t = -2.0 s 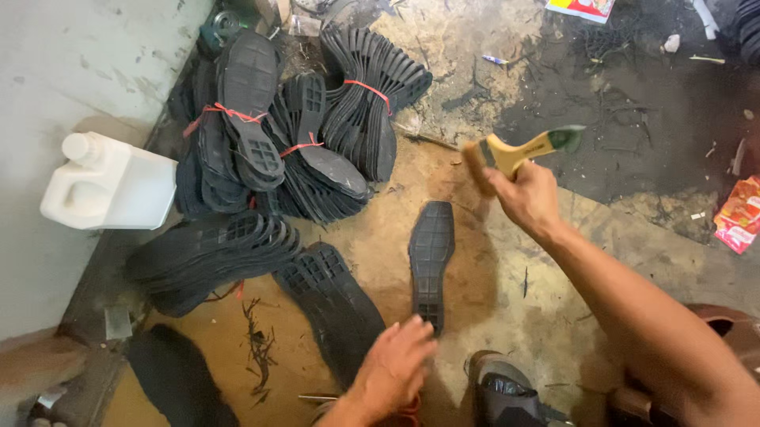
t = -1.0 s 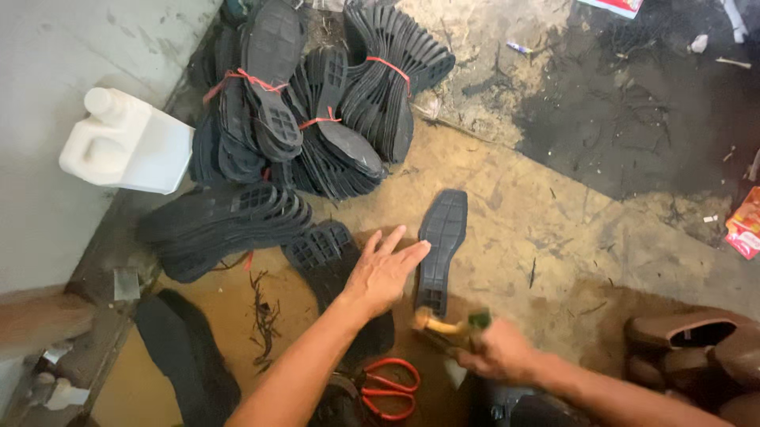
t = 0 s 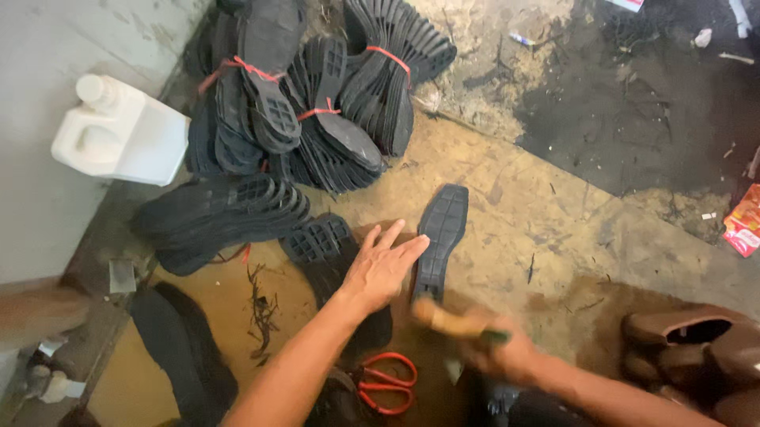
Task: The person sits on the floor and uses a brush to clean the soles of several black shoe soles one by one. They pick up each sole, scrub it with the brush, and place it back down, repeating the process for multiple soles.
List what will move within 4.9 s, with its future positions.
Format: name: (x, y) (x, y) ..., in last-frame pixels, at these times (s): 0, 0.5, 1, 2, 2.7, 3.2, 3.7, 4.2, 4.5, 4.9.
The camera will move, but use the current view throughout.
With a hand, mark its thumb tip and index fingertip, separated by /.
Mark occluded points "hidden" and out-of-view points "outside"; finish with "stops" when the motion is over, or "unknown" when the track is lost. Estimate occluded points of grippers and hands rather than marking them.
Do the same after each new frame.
yellow paintbrush with green tip: (451, 323) (525, 266) (520, 266) (456, 254) (526, 192) (483, 218) (452, 211) (446, 260) (453, 244) (505, 234)
black rubber shoe sole: (438, 241) (441, 219) (456, 209) (464, 192) (464, 190) (427, 195) (435, 235) (440, 224) stops
left hand: (398, 264)/(423, 238) (439, 283)/(439, 255) (406, 283)/(394, 260) (401, 256)/(405, 238) (442, 266)/(441, 234) (384, 229)/(390, 218) (397, 278)/(402, 264) (388, 266)/(403, 267) (402, 272)/(404, 264) (401, 275)/(402, 263)
right hand: (462, 356)/(474, 353) (505, 278)/(511, 287) (506, 276)/(506, 275) (473, 265)/(463, 255) (512, 200)/(520, 195) (475, 247)/(466, 232) (466, 237)/(460, 223) (448, 294)/(445, 286) (466, 260)/(464, 244) (510, 238)/(498, 222)

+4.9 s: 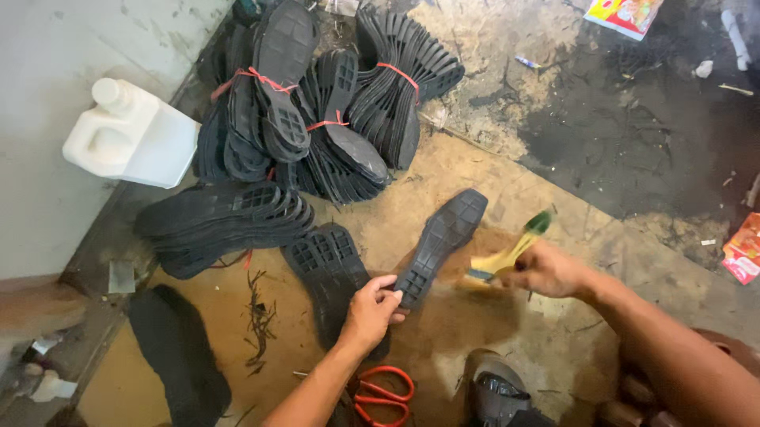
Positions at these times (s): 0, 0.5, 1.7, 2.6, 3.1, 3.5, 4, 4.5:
yellow paintbrush with green tip: (503, 257) (494, 200) (567, 178) (522, 146) (633, 185) (537, 251) (504, 233) (477, 233)
black rubber shoe sole: (439, 247) (434, 252) (176, 330) (183, 334) stops
black rubber shoe sole: (340, 278) (340, 278) (340, 278) (366, 276) (366, 267) (438, 264) (461, 230) (469, 219)
left hand: (398, 294)/(399, 281) (399, 296)/(399, 281) (209, 403)/(189, 385) (354, 284)/(374, 260) (337, 300)/(356, 276) (412, 298)/(393, 287) (426, 329)/(440, 298) (430, 327)/(442, 302)
right hand: (508, 261)/(497, 244) (484, 225)/(485, 216) (547, 187)/(561, 198) (493, 174)/(493, 171) (612, 208)/(612, 201) (541, 271)/(534, 261) (504, 251)/(492, 240) (498, 237)/(494, 221)

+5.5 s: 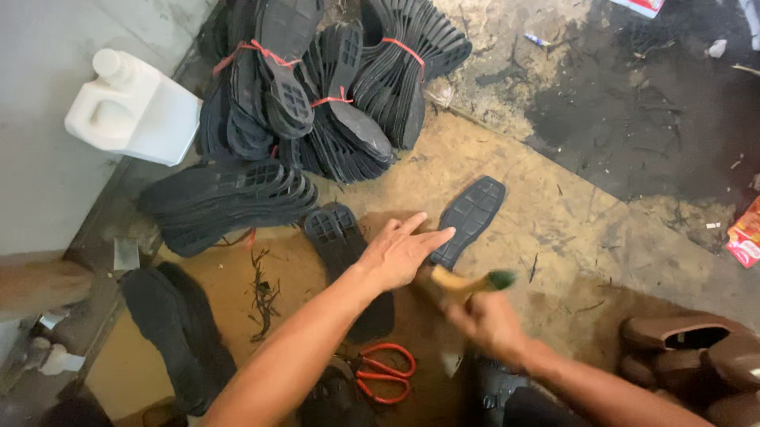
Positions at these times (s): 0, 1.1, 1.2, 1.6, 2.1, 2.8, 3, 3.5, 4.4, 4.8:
yellow paintbrush with green tip: (463, 285) (464, 290) (441, 324) (472, 290) (447, 353) (449, 348) (477, 288) (566, 132) (511, 204) (432, 280)
black rubber shoe sole: (461, 230) (463, 230) (461, 235) (462, 230) (462, 233) (464, 213) (454, 216) (452, 220) (415, 194) (440, 241)
left hand: (413, 251)/(451, 227) (412, 254)/(444, 227) (413, 254)/(445, 229) (414, 253)/(445, 229) (431, 303)/(441, 263) (408, 257)/(405, 238) (401, 290)/(403, 264) (412, 287)/(410, 262) (374, 235)/(379, 222) (400, 292)/(411, 282)
right hand: (449, 308)/(473, 320) (461, 318)/(478, 330) (454, 341)/(467, 339) (464, 317)/(463, 305) (448, 379)/(446, 366) (449, 374)/(437, 353) (459, 314)/(452, 301) (536, 155)/(540, 161) (497, 244)/(497, 241) (449, 284)/(442, 273)

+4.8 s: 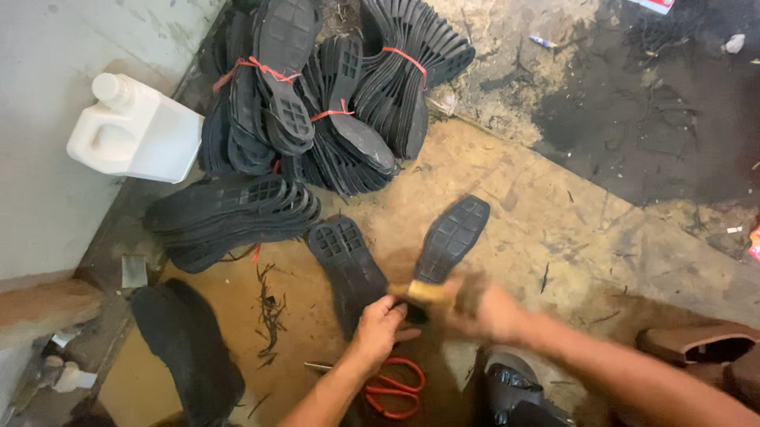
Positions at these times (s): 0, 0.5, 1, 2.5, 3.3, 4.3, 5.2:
yellow paintbrush with green tip: (437, 294) (562, 165) (571, 171) (446, 242) (490, 176) (421, 237) (500, 273)
black rubber shoe sole: (444, 253) (443, 259) (184, 327) (189, 336) stops
black rubber shoe sole: (353, 275) (353, 275) (353, 275) (321, 277) hidden (385, 346) (388, 207)
left hand: (405, 304)/(416, 293) (400, 306)/(406, 288) (199, 416)/(190, 392) (356, 352)/(352, 353) (388, 425)/(397, 411) (405, 361)/(425, 326) (365, 267)/(368, 230)
right hand: (454, 298)/(447, 287) (534, 190)/(542, 193) (546, 177)/(552, 191) (457, 253)/(443, 231) (481, 184)/(480, 183) (446, 232)/(442, 224) (515, 278)/(506, 259)

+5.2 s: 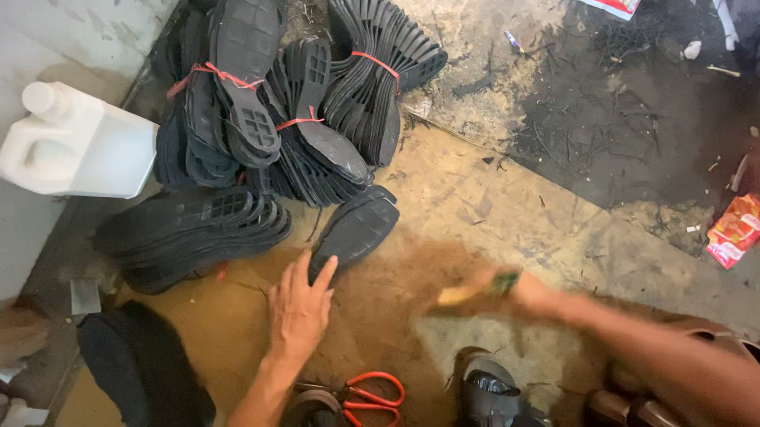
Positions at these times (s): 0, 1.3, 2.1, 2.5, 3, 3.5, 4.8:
yellow paintbrush with green tip: (470, 293) (426, 278) (459, 230) (423, 320) (428, 320) (436, 329) (421, 286)
black rubber shoe sole: (347, 240) (417, 243) (414, 249) (421, 242) (424, 242) (426, 244) (428, 235)
left hand: (330, 296)/(330, 256) (403, 364)/(400, 330) (374, 335)/(371, 308) (362, 323)/(370, 299) (360, 322)/(370, 298) (360, 320)/(374, 298) (402, 362)/(401, 333)
right hand: (485, 298)/(476, 279) (447, 268)/(446, 261) (441, 253)/(446, 239) (431, 321)/(434, 312) (436, 330)/(437, 314) (442, 339)/(441, 326) (450, 266)/(446, 257)

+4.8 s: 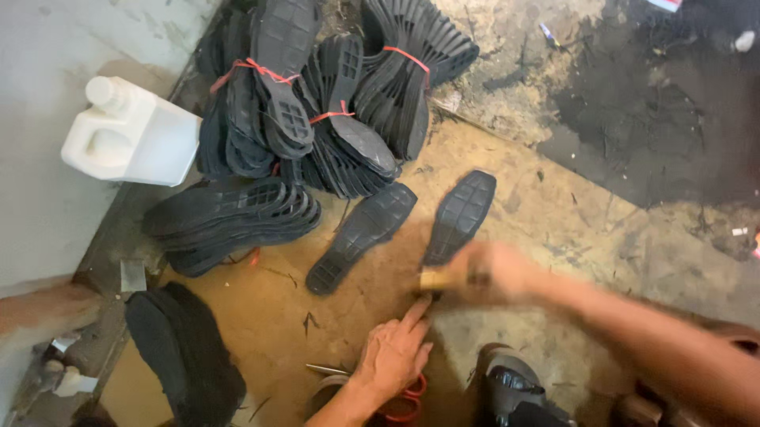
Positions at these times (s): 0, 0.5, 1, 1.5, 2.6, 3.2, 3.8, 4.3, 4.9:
yellow paintbrush with green tip: (446, 279) (563, 184) (598, 184) (457, 254) (430, 381) (523, 191) (449, 262) (487, 202) (583, 139)
black rubber shoe sole: (455, 229) (454, 227) (478, 224) (453, 230) (451, 228) (425, 259) (458, 228) (454, 230) (460, 227)
left hand: (426, 351)/(425, 324) (438, 295)/(438, 266) (411, 284)/(418, 271) (427, 336)/(430, 306) (431, 294)/(430, 262) (372, 296)/(382, 281) (412, 304)/(409, 284) (426, 331)/(431, 310) (429, 315)/(434, 286)
right hand: (476, 260)/(473, 251) (536, 189)/(542, 178) (568, 186)/(570, 190) (472, 250)/(469, 236) (442, 398)/(455, 378) (509, 212)/(512, 207) (447, 262)/(442, 239) (476, 222)/(476, 205) (560, 148)/(572, 145)

